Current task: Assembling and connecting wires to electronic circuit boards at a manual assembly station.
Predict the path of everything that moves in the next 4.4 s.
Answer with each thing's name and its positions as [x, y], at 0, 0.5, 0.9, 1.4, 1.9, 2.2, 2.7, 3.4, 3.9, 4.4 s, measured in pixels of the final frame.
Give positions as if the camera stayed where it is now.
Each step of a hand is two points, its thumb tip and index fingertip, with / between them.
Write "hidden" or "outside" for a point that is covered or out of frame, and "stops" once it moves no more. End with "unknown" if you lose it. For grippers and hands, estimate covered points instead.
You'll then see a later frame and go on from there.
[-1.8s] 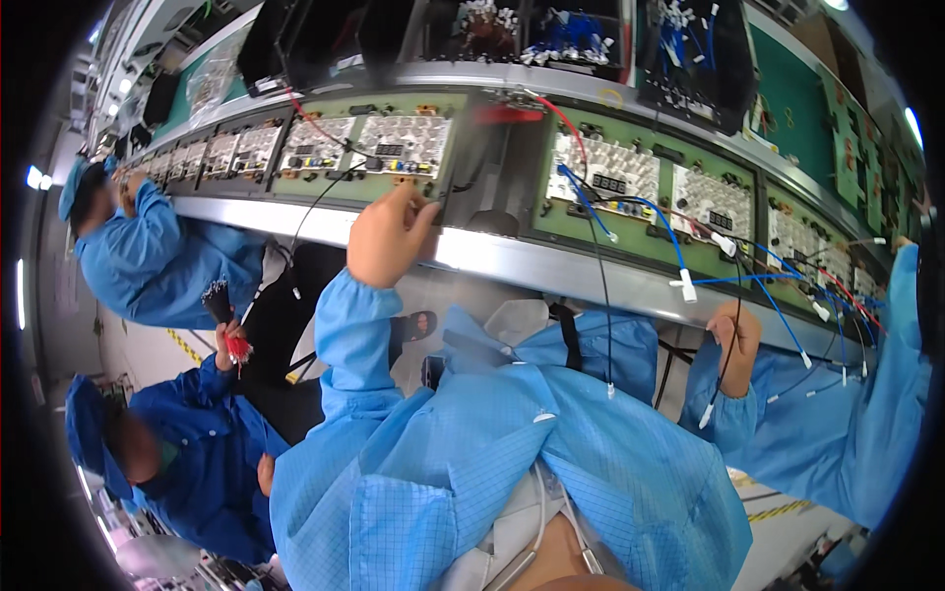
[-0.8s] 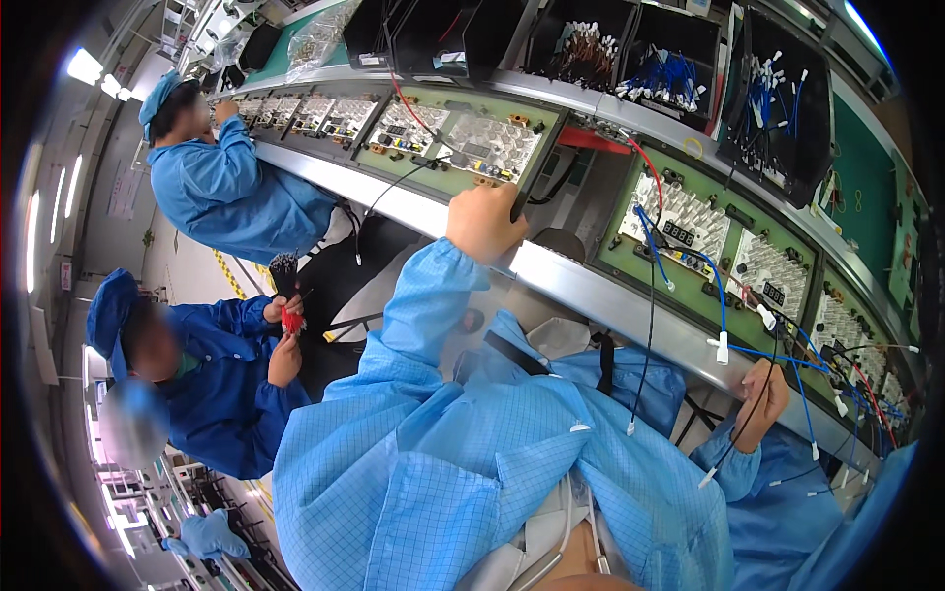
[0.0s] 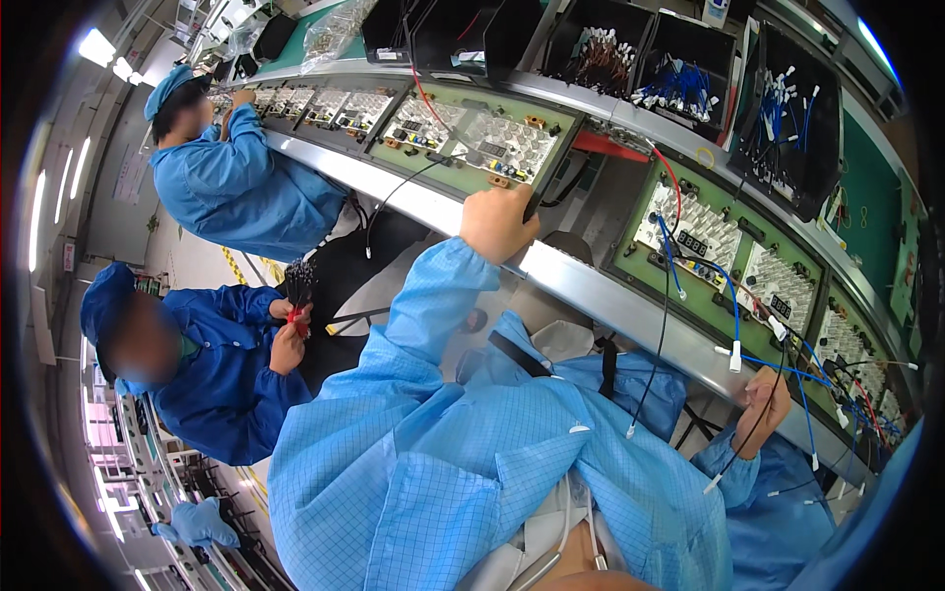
green carrier tray with two circuit boards: [470, 140] [470, 140] [470, 140] [470, 140] [470, 140] [470, 140] [470, 140] [478, 144] [516, 161] [518, 157]
left hand: [534, 215]/[518, 208] [535, 217]/[519, 210] [536, 217]/[521, 212] [540, 213]/[523, 211] [542, 215]/[526, 212] [542, 220]/[527, 214] [540, 219]/[525, 213] [554, 228]/[540, 220] [607, 257]/[595, 246] [617, 265]/[606, 256]

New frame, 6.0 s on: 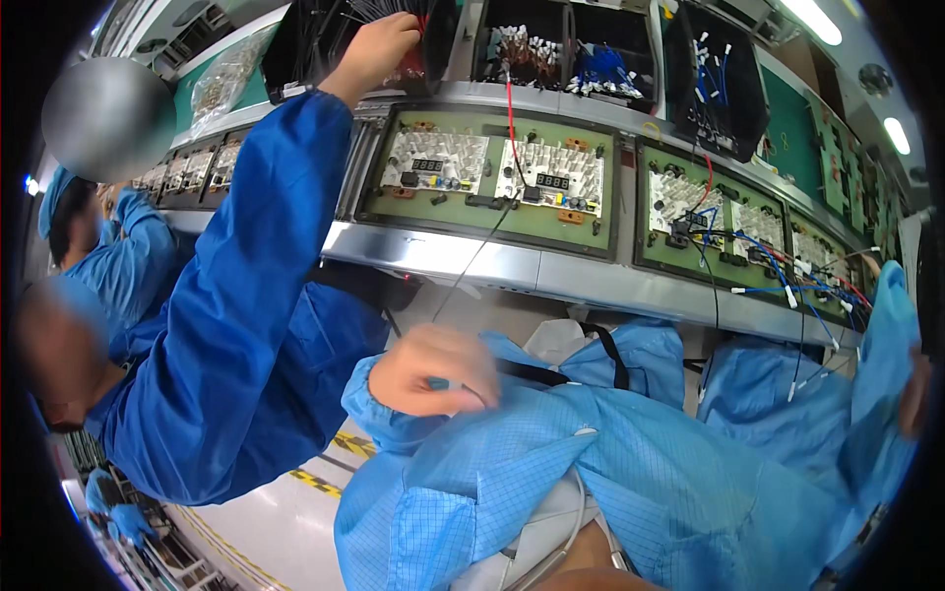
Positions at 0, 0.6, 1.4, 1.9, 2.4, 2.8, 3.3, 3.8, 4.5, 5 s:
brown wire with white connector: hidden hidden hidden hidden [669, 88] [612, 141] [614, 152] [611, 182] [618, 178] [657, 232]
brown wire with white connector: hidden hidden hidden hidden [395, 112] [424, 144] [371, 219] [367, 205] [398, 182] [470, 227]
left hand: [477, 400]/[486, 396] [469, 404]/[476, 404] [550, 387]/[557, 386] [457, 246]/[450, 176] [503, 169]/[497, 162] [505, 200]/[499, 191] [419, 201]/[429, 188] [406, 188]/[415, 176] [422, 180]/[427, 173] [299, 119]/[309, 93]

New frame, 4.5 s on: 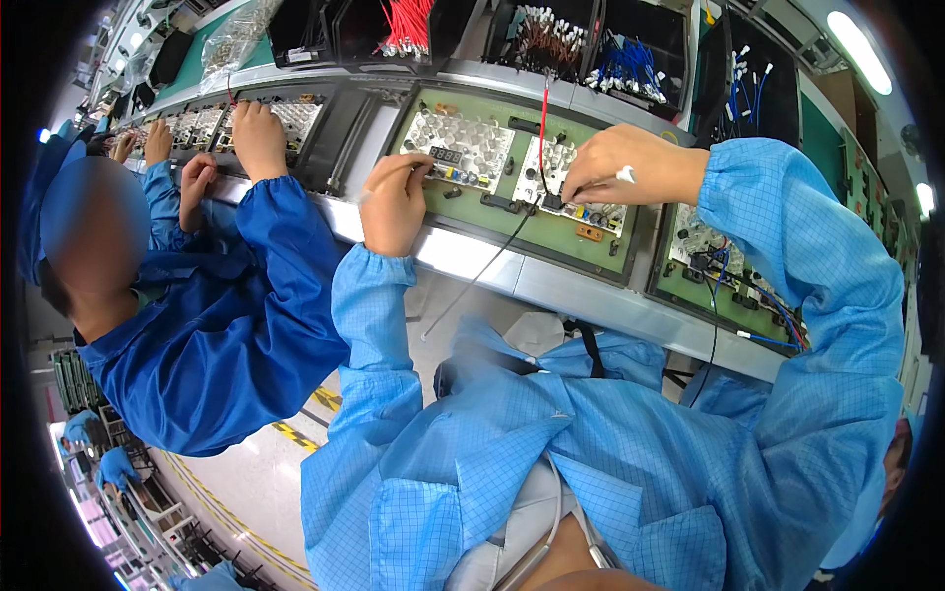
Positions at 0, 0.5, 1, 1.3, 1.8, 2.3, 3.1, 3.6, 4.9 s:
brown wire with white connector: [595, 182] [626, 238] stops
brown wire with white connector: [393, 171] [446, 220] stops
black wire with white connector: hidden hidden hidden hidden hidden outside [684, 76] hidden [397, 189]
red wire with ring terminal: hidden hidden hidden hidden hidden hidden [353, 21] [362, 156] [387, 319]
left hand: [421, 168]/[426, 162] [305, 108]/[315, 84] [334, 48]/[334, 49] [315, 39]/[315, 41] outside outside [358, 19]/[366, 32] [367, 164]/[383, 165] [422, 302]/[435, 288]
right hand: [585, 203]/[573, 198] [625, 128]/[611, 124] [688, 51]/[668, 47] [700, 56]/[676, 55] outside outside outside outside/[562, 0] [479, 165]/[478, 164]

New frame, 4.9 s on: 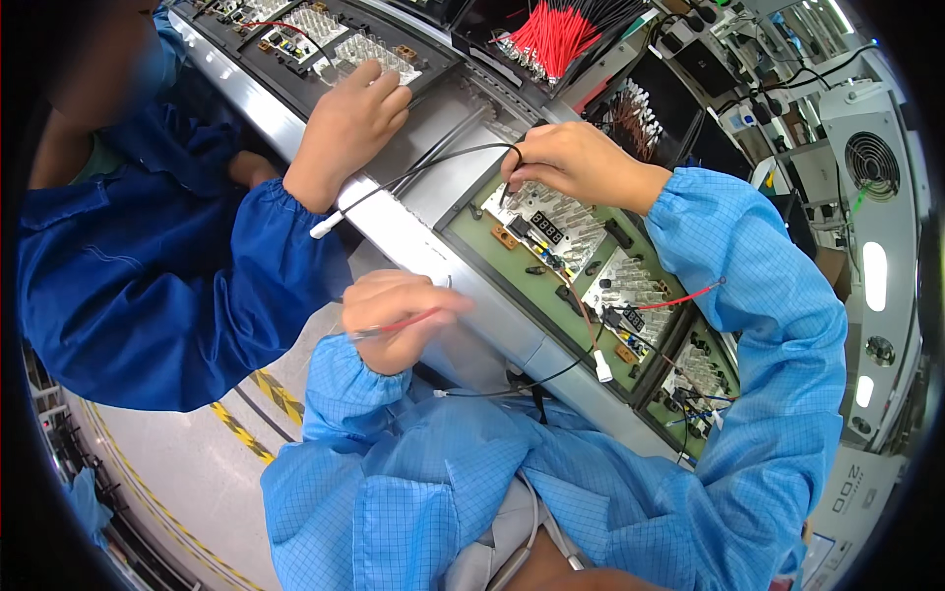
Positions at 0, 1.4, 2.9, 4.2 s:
black wire with white connector: [424, 164] [414, 161] [497, 201] [497, 201]
red wire with ring terminal: [403, 322] [497, 217] [548, 200] [548, 200]
left hand: [449, 313]/[458, 298] [506, 220]/[513, 205] [453, 234]/[459, 237] [468, 222]/[468, 216]
right hand: [518, 178]/[513, 175] [509, 181]/[509, 177] [700, 135]/[695, 134] [691, 127]/[701, 131]

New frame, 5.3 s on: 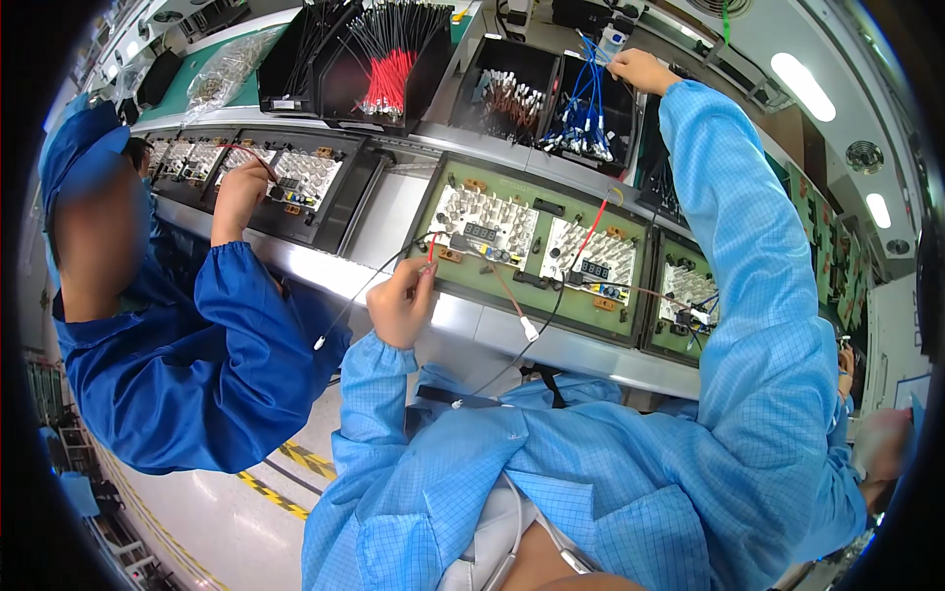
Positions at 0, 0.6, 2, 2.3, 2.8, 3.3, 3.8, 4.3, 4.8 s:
blue two-lead wire with white connector: [591, 62] [596, 14] [591, 83] [603, 46] [583, 78] [593, 57] [627, 45] [642, 51] [800, 367]
left hand: [423, 268]/[425, 263] [424, 264]/[423, 259] [430, 276]/[430, 268] [433, 274]/[431, 265] [428, 276]/[429, 268] [435, 275]/[431, 268] [420, 254]/[420, 249] [428, 280]/[428, 275] [530, 406]/[538, 398]
right hand: [608, 67]/[617, 77] [627, 34]/[620, 41] [614, 89]/[609, 92] [627, 47]/[624, 51] [583, 71]/[579, 67] [611, 35]/[610, 31] [667, 12]/[664, 10] [667, 19]/[666, 13] [891, 286]/[872, 250]

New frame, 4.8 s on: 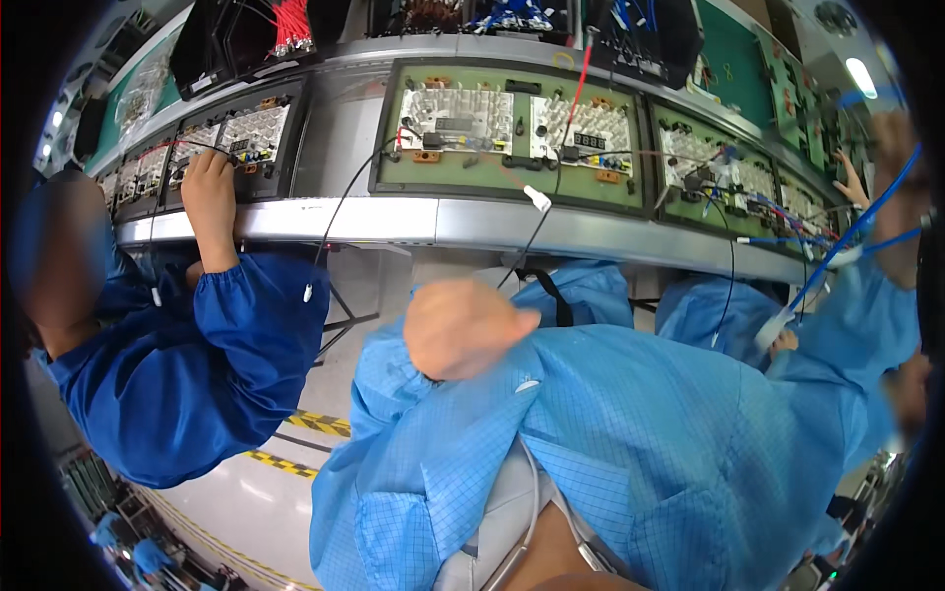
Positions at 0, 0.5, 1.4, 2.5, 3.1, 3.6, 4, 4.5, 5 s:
blue two-lead wire with white connector: [849, 236] [541, 280] [431, 92] [409, 134] [424, 142] [423, 148] [429, 141] [435, 143] [438, 127]
blue two-lead wire with white connector: [886, 244] [810, 280] [734, 279] [741, 286] [758, 279] [754, 238] [729, 176] [698, 155] [694, 154]
left hand: [529, 328]/[531, 316] [508, 255]/[513, 243] [468, 88]/[461, 79] [449, 133]/[445, 129] [450, 133]/[450, 128] [452, 136]/[454, 131] [459, 130]/[463, 125] [475, 136]/[473, 127] [479, 129]/[472, 124]

